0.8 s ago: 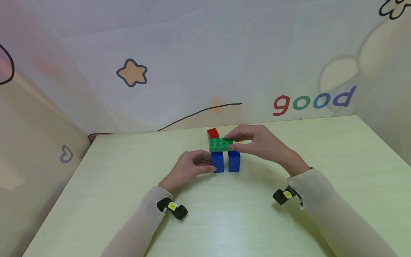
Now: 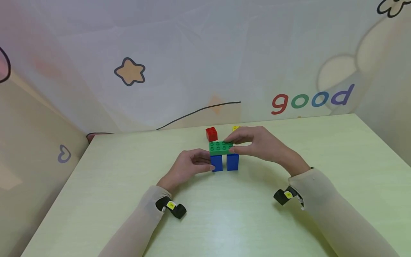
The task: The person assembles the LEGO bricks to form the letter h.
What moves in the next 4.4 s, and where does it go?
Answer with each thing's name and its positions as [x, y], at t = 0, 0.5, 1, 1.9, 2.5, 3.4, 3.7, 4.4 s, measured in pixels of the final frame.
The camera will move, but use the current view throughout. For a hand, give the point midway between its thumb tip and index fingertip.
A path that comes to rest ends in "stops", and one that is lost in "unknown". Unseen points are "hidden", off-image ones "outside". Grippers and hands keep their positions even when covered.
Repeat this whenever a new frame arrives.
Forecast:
left hand: [215, 160] [215, 160] [215, 160] [214, 154] [214, 154] [213, 150] stops

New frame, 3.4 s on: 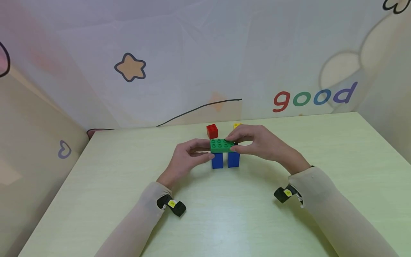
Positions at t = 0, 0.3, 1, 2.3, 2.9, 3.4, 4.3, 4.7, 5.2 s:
left hand: [214, 147] [215, 146] [215, 147] [216, 147] [216, 148] [216, 148] [208, 127] [210, 125] [212, 129]

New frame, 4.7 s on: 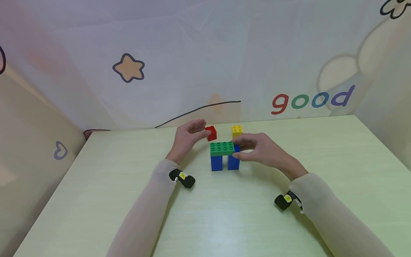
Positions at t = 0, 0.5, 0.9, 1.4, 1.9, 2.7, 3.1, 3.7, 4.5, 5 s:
red square LEGO brick: [211, 133] [211, 133] [211, 133] [209, 132] [209, 129] [214, 136] [214, 139] [216, 141] stops
left hand: [209, 126] [210, 130] [211, 131] [209, 130] [207, 126] [212, 132] [212, 135] [214, 137] [214, 138] [213, 134]

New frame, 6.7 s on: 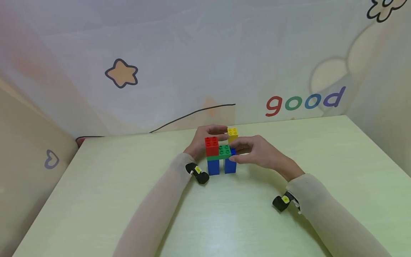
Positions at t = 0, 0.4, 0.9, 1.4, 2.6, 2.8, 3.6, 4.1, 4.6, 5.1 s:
yellow square LEGO brick: [233, 133] [233, 134] [230, 133] [222, 124] [200, 124] [204, 127] [211, 134] stops
left hand: [228, 131] [229, 132] [227, 130] [219, 122] [196, 122] [199, 125] [205, 131] stops

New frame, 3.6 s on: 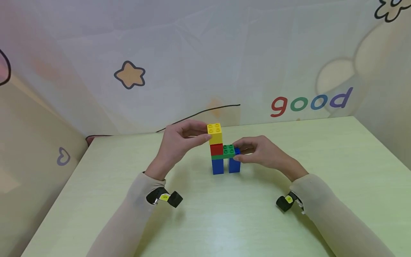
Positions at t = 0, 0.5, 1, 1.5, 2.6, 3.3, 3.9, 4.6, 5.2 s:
left hand: [210, 131] [211, 132] [211, 133] [212, 133] [213, 133] [212, 135] [213, 141] [215, 150] [215, 150]

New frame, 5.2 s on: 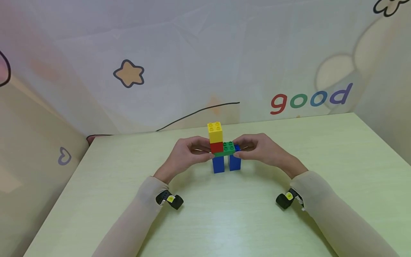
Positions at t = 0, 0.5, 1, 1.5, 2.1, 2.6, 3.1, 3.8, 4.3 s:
green flat LEGO brick: [225, 149] [225, 147] [223, 143] [222, 138] [223, 138] [223, 138] stops
red square LEGO brick: [217, 147] [216, 144] [216, 137] [217, 129] [217, 129] [217, 130] [217, 132] stops
yellow square LEGO brick: [215, 132] [215, 129] [214, 122] [215, 114] [216, 116] [215, 119] [216, 122] [215, 125] [216, 126]
tall blue LEGO block: [218, 164] [218, 163] [218, 159] stops
left hand: [215, 148] [214, 147] [214, 144] [213, 138] [214, 140] [216, 143] [217, 145] stops
right hand: [234, 148] [234, 146] [237, 143] [238, 141] [238, 141] [238, 142] [237, 144] [236, 147] [237, 147]

